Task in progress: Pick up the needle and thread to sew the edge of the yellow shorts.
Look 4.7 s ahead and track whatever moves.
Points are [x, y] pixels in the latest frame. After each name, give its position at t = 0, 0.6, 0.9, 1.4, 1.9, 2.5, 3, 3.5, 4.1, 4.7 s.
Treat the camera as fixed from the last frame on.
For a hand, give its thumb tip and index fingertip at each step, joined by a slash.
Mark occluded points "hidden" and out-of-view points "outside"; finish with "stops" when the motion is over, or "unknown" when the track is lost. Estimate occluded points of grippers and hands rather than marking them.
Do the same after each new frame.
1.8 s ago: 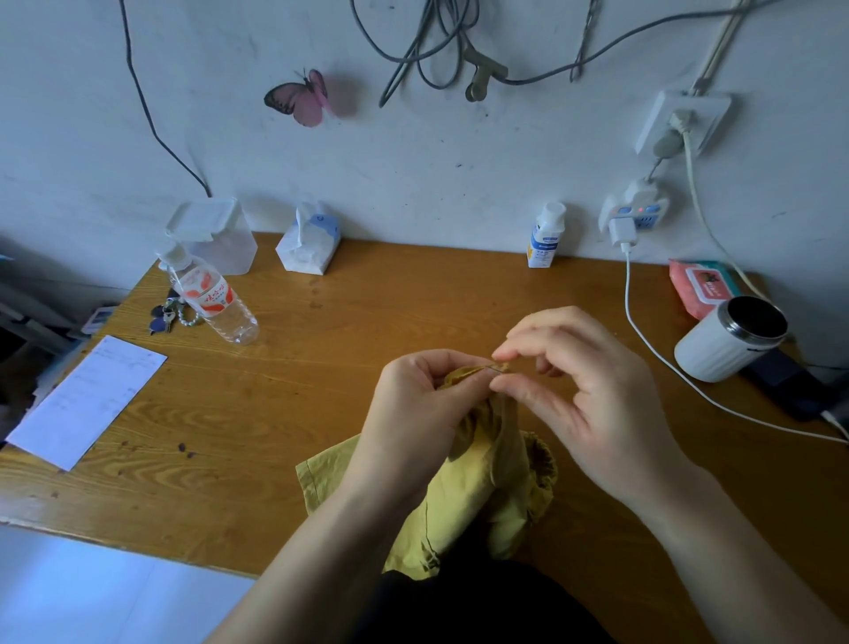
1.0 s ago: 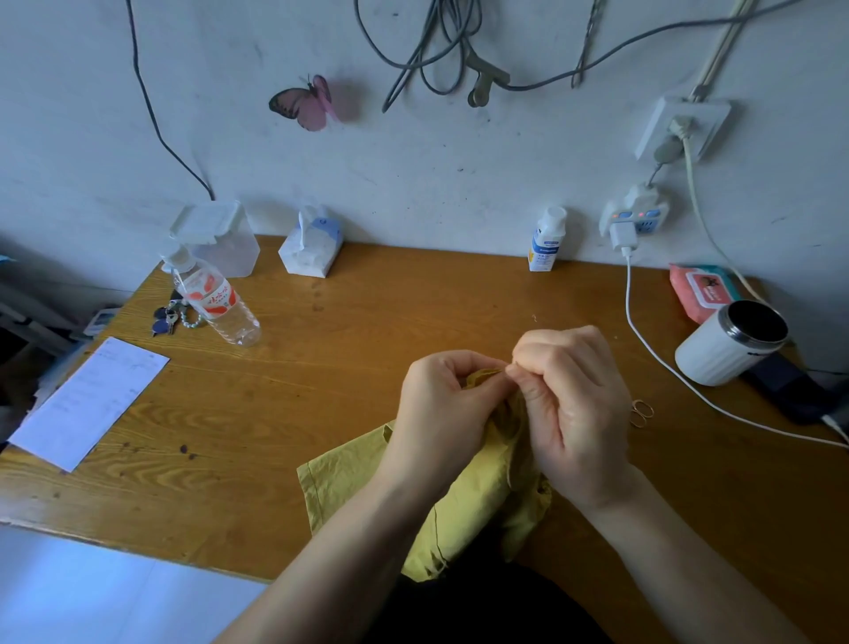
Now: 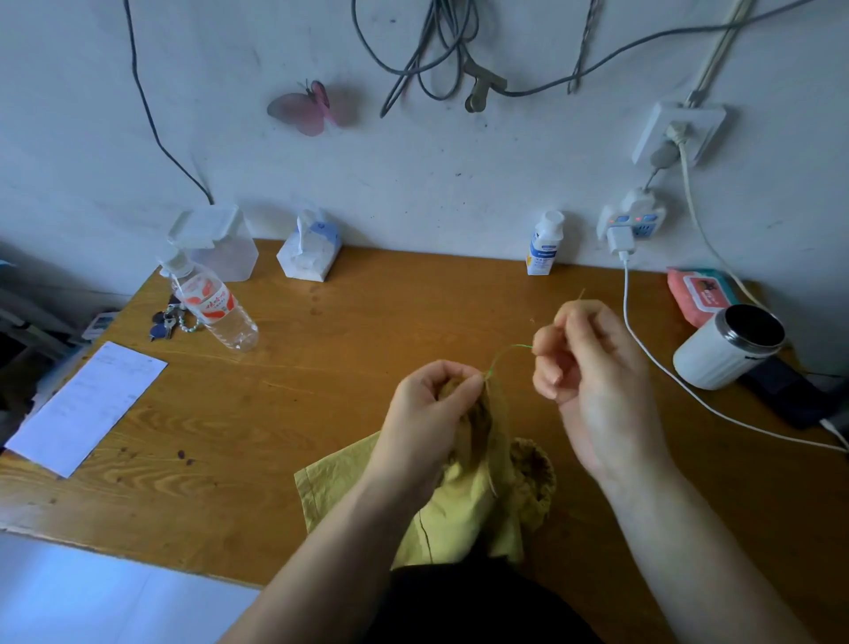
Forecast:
yellow shorts: [458, 494] [430, 479] [419, 480] [439, 479] [434, 492] [437, 471] [434, 461] [431, 456] [438, 454] [437, 462]
sewing needle with green thread: [578, 300] [705, 290] [689, 304] [535, 334] [499, 384] hidden hidden hidden hidden hidden
left hand: [479, 377]/[487, 386] [381, 341]/[385, 346] [353, 343]/[354, 346] [445, 361]/[445, 369] [474, 389]/[480, 398] [429, 433]/[433, 351] [407, 373]/[411, 334] [390, 351]/[400, 330] [399, 367]/[398, 330] [417, 381]/[414, 366]
right hand: [563, 309]/[560, 329] [718, 292]/[701, 297] [689, 304]/[678, 304] [533, 338]/[524, 357] [474, 407]/[462, 354] [533, 397]/[549, 410] [551, 398]/[564, 407] [547, 401]/[559, 402] [549, 395]/[564, 407] [553, 401]/[565, 409]

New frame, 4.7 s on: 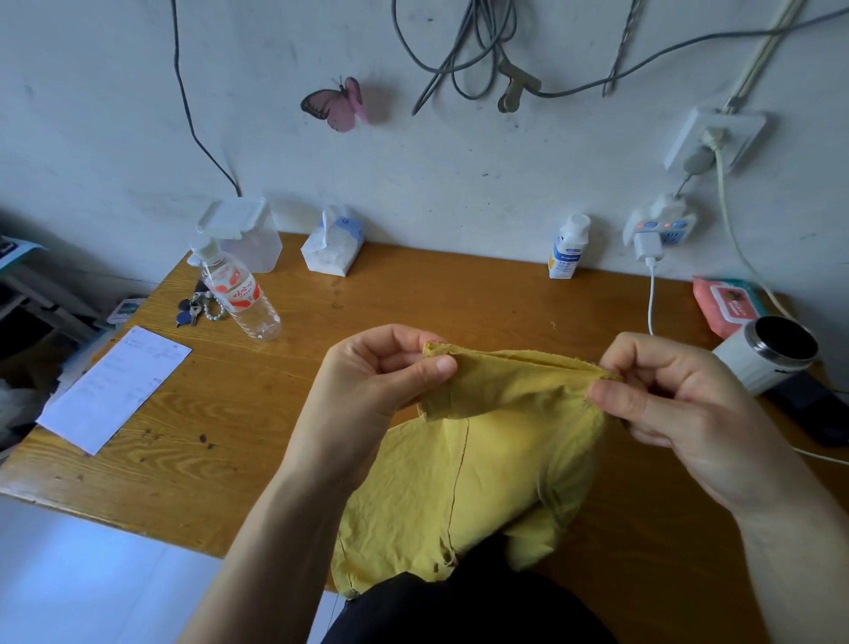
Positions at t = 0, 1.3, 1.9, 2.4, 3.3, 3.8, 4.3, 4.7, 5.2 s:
yellow shorts: [475, 454] [474, 475] [468, 475] [470, 478] [473, 478] [474, 484] [470, 480] [475, 483] [480, 487]
sewing needle with green thread: hidden hidden [570, 346] [528, 379] [530, 372] [519, 362] [531, 378] [539, 382] [530, 384]
left hand: [458, 373]/[453, 359] [525, 399]/[524, 386] [505, 382]/[512, 396] [497, 378]/[510, 396] [515, 384]/[514, 383] [524, 373]/[524, 372] [520, 386]/[512, 385] [524, 403]/[519, 403] [524, 400]/[529, 410]
right hand: [598, 399]/[603, 409] [532, 386]/[556, 398] [568, 336]/[518, 335] [533, 378]/[530, 400] [535, 372]/[530, 392] [519, 367]/[517, 373] [535, 376]/[529, 397] [538, 388]/[542, 401] [526, 380]/[529, 410]

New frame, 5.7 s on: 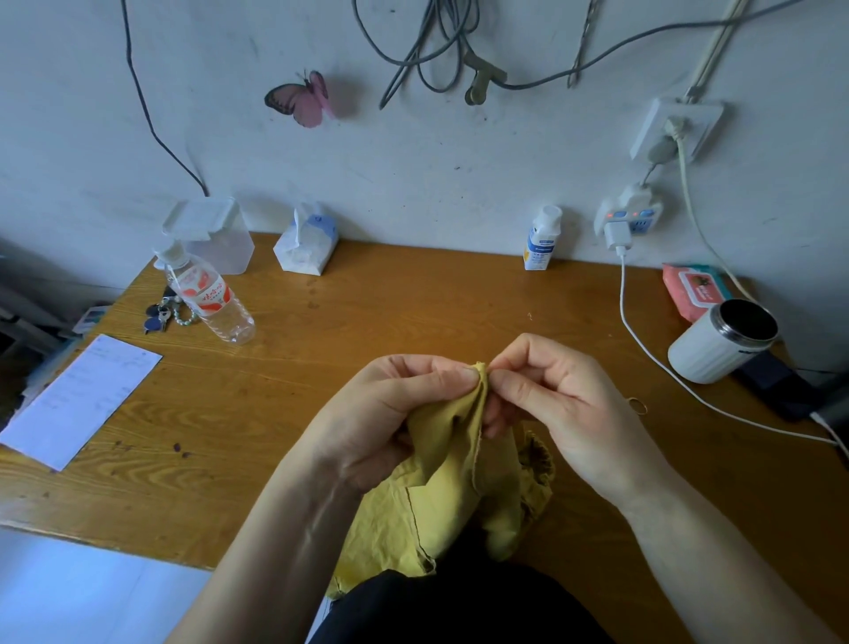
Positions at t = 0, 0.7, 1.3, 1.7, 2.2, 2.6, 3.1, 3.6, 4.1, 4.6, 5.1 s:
yellow shorts: [444, 481] [440, 484] [438, 496] [426, 483] [418, 471] [418, 471] [419, 483] [421, 485] stops
sewing needle with green thread: [487, 369] [481, 350] [476, 334] [612, 305] [660, 317] [673, 316] [463, 382] [451, 377] [454, 379] [465, 385] [463, 385]
left hand: [482, 381]/[496, 404] [476, 390]/[480, 401] [481, 409]/[482, 417] [414, 376]/[423, 384] [373, 359]/[370, 373] [378, 358]/[378, 371] [424, 392]/[427, 398] [434, 394]/[442, 398] [438, 397]/[450, 396] [441, 397]/[453, 395] [445, 396]/[453, 396]
right hand: [491, 374]/[475, 388] [487, 339]/[477, 356] [499, 316]/[479, 337] [601, 307]/[607, 310] [649, 315]/[650, 320] [661, 312]/[666, 319] [470, 382]/[462, 393] [461, 386]/[447, 372] [463, 385]/[449, 378] [464, 386]/[471, 400] [463, 387]/[460, 400]

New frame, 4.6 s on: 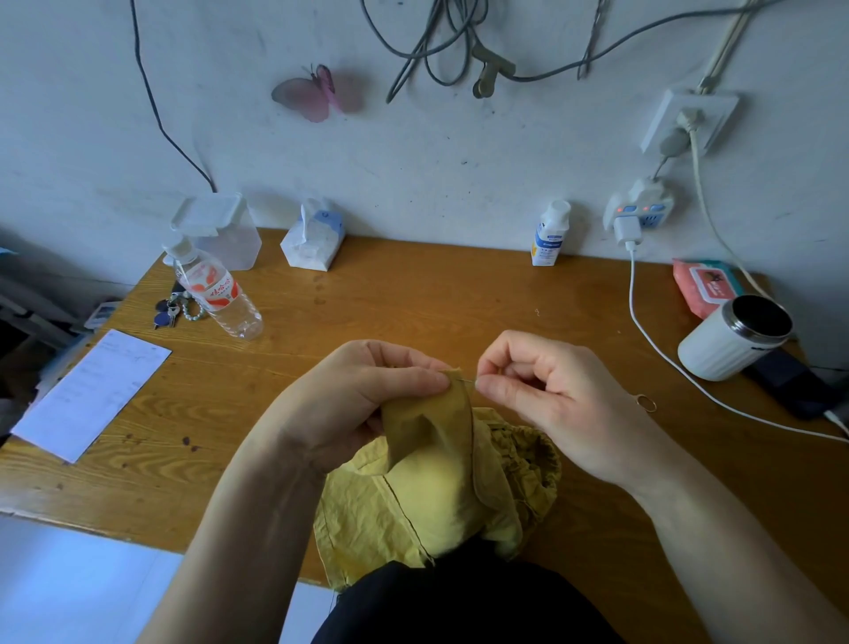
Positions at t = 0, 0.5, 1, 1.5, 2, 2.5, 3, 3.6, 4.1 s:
yellow shorts: [431, 475] [435, 479] [446, 493] [442, 477] [455, 483] [456, 488] [455, 483] [448, 485] [447, 485]
sewing needle with green thread: [472, 380] [470, 381] [475, 372] [490, 378] [504, 389] [497, 389] [487, 376] [485, 370] hidden
left hand: [449, 392]/[460, 390] [452, 391]/[460, 391] [479, 379]/[483, 387] [483, 390]/[476, 391] [484, 401]/[489, 412] [498, 405]/[505, 414] [488, 390]/[495, 399] [493, 381]/[496, 394] [505, 378]/[505, 391]
right hand: [472, 381]/[478, 395] [470, 382]/[467, 395] [480, 375]/[478, 384] [487, 379]/[489, 396] [503, 398]/[506, 404] [494, 386]/[497, 401] [485, 378]/[481, 358] [493, 357]/[491, 353] [504, 356]/[495, 366]

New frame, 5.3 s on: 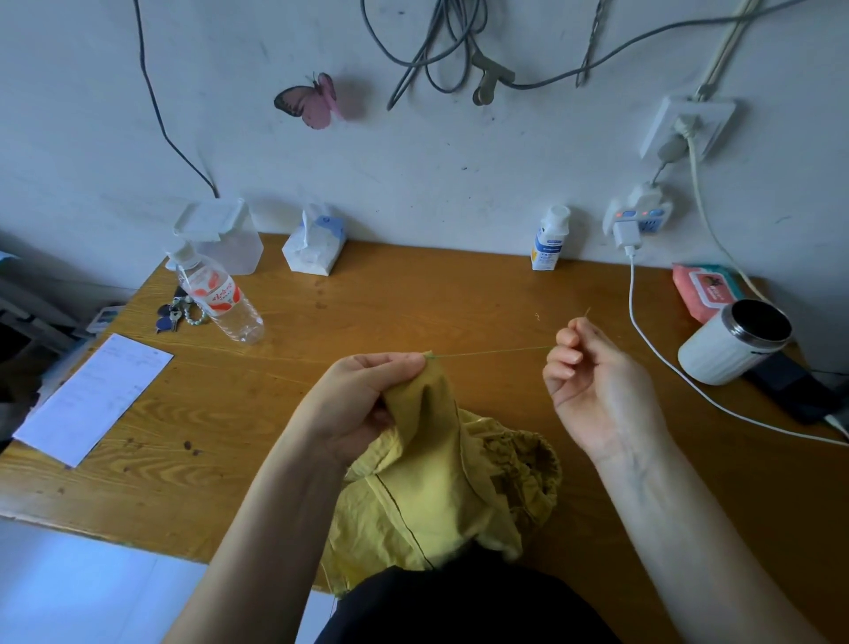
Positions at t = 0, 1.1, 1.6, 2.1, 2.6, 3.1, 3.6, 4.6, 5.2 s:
yellow shorts: [434, 475] [427, 468] [437, 478] [434, 480] [436, 484] [440, 481] [457, 485] stops
sewing needle with green thread: [586, 315] [627, 331] [463, 373] [472, 368] [490, 375] [494, 375] [494, 361] [516, 385] [522, 384]
left hand: [427, 364]/[429, 377] [400, 349]/[398, 363] [451, 384]/[462, 388] [450, 380]/[467, 389] [462, 398]/[458, 400] [463, 384]/[461, 393] [487, 367]/[480, 384] [516, 408]/[497, 403] [486, 396]/[499, 407]
right hand: [572, 320]/[572, 323] [620, 331]/[620, 333] [471, 373]/[460, 380] [476, 372]/[470, 373] [485, 381]/[482, 397] [490, 381]/[497, 401] [496, 370]/[494, 379] [523, 401]/[507, 410] [531, 399]/[509, 405]

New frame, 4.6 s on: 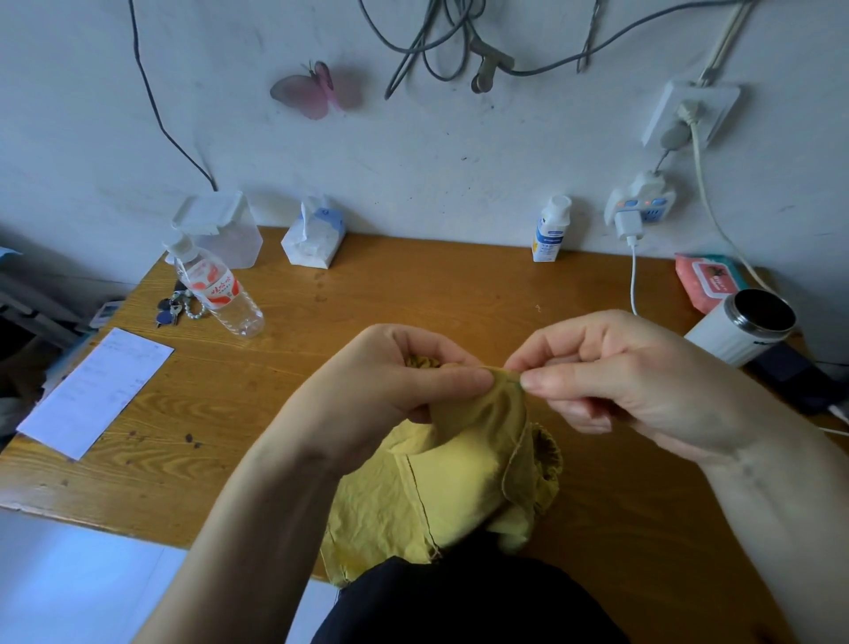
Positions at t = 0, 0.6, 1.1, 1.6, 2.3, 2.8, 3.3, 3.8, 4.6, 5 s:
yellow shorts: [448, 475] [453, 474] [457, 473] [454, 471] [448, 478] [448, 481] [444, 472] [434, 464] [440, 468] [439, 475]
sewing needle with green thread: [512, 373] [518, 372] [514, 369] [500, 355] hidden hidden [607, 299] [674, 300] [500, 353] [487, 370]
left hand: [512, 397]/[493, 392] [481, 385]/[494, 396] [492, 379]/[504, 392] [489, 368]/[489, 386] [498, 366]/[497, 378] [495, 366]/[502, 384] [451, 362]/[461, 374] [415, 346]/[422, 355] [457, 366]/[474, 377] [462, 382]/[481, 388]
right hand: [520, 389]/[503, 399] [527, 387]/[505, 393] [512, 376]/[513, 383] [508, 362]/[499, 367] [494, 332]/[488, 346] [502, 344]/[490, 356] [596, 300]/[605, 307] [663, 303]/[674, 310] [507, 353]/[494, 365] [494, 369]/[489, 389]

